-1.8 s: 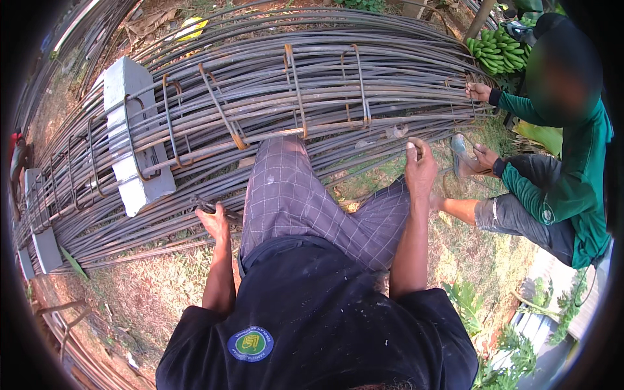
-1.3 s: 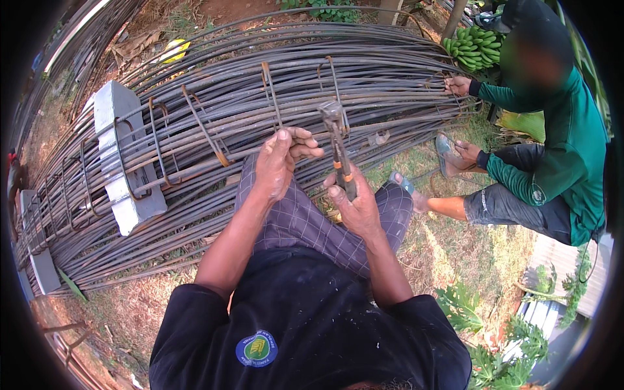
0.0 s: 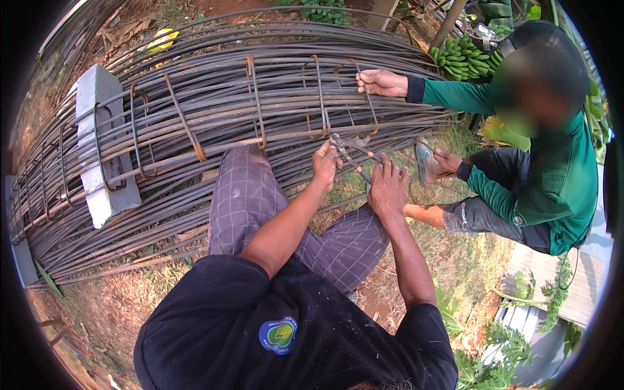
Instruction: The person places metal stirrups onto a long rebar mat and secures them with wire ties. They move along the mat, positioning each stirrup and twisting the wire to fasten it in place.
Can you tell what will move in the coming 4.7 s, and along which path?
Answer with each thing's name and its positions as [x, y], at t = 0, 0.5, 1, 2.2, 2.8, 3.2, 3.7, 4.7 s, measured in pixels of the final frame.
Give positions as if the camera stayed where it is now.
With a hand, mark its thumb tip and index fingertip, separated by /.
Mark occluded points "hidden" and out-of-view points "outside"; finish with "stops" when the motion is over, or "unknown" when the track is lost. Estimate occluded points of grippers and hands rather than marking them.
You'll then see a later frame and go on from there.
metal pincers with orange and black handles: [354, 155] [353, 154] [350, 160] [351, 162] [351, 159] [362, 155] [345, 160] [337, 167]
left hand: [333, 146]/[336, 140] [336, 148]/[341, 149] [338, 152]/[343, 153] [369, 162]/[354, 152] [352, 143]/[360, 154] [337, 137]/[350, 123] [317, 129]/[323, 121] [334, 141]/[345, 152]
right hand: [378, 179]/[379, 162] [376, 179]/[379, 159] [363, 190]/[362, 179] [363, 184]/[371, 175] [365, 185]/[371, 172] [388, 165]/[388, 161] [360, 191]/[359, 183] [342, 189]/[333, 191]

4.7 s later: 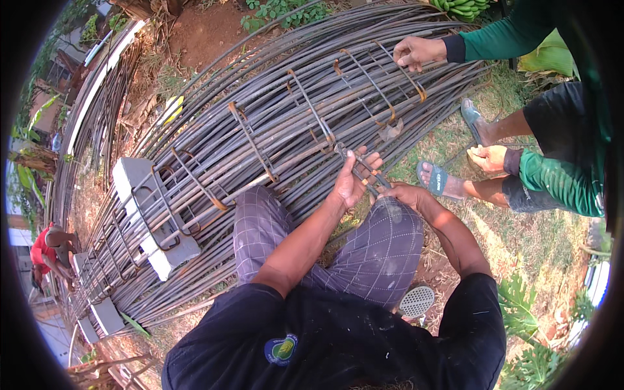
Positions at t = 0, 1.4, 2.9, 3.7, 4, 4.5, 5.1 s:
metal pincers with orange and black handles: [365, 173] [366, 166] [361, 166] [359, 168] [351, 188] [346, 203] [338, 204]
left hand: [348, 147]/[367, 154] [366, 149]/[376, 159] [364, 156]/[373, 160] [370, 163]/[370, 170] [360, 177]/[362, 186] [351, 184]/[338, 182] [280, 178]/[274, 156]
right hand: [377, 194]/[372, 197] [378, 194]/[380, 181] [383, 194]/[376, 177] [368, 190]/[370, 197] [374, 196]/[370, 199] [375, 187]/[374, 181] [387, 152]/[376, 145]

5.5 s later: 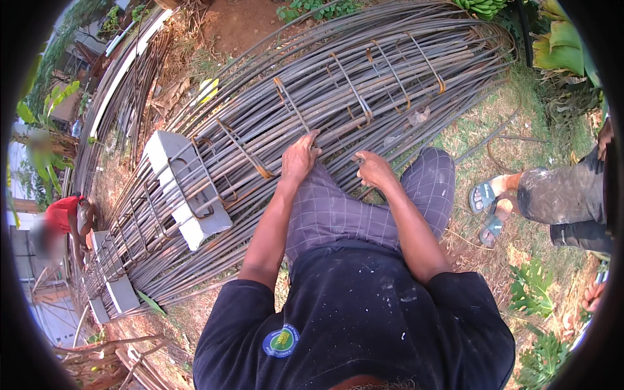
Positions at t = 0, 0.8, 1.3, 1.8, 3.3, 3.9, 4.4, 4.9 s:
rusty rectangular steel stirrup: [293, 109] [293, 109] [294, 106] [293, 109] [303, 98] [310, 100] [309, 98] [307, 109]
left hand: [320, 152]/[315, 132] [321, 149]/[312, 128] [320, 151]/[313, 134] [322, 148]/[316, 133] [319, 127]/[317, 118] [328, 142]/[324, 136] [326, 138]/[319, 140] [303, 92]/[289, 92]
right hand: [361, 169]/[356, 167] [345, 163]/[337, 154] [317, 145]/[313, 143] [322, 144]/[318, 147] stops

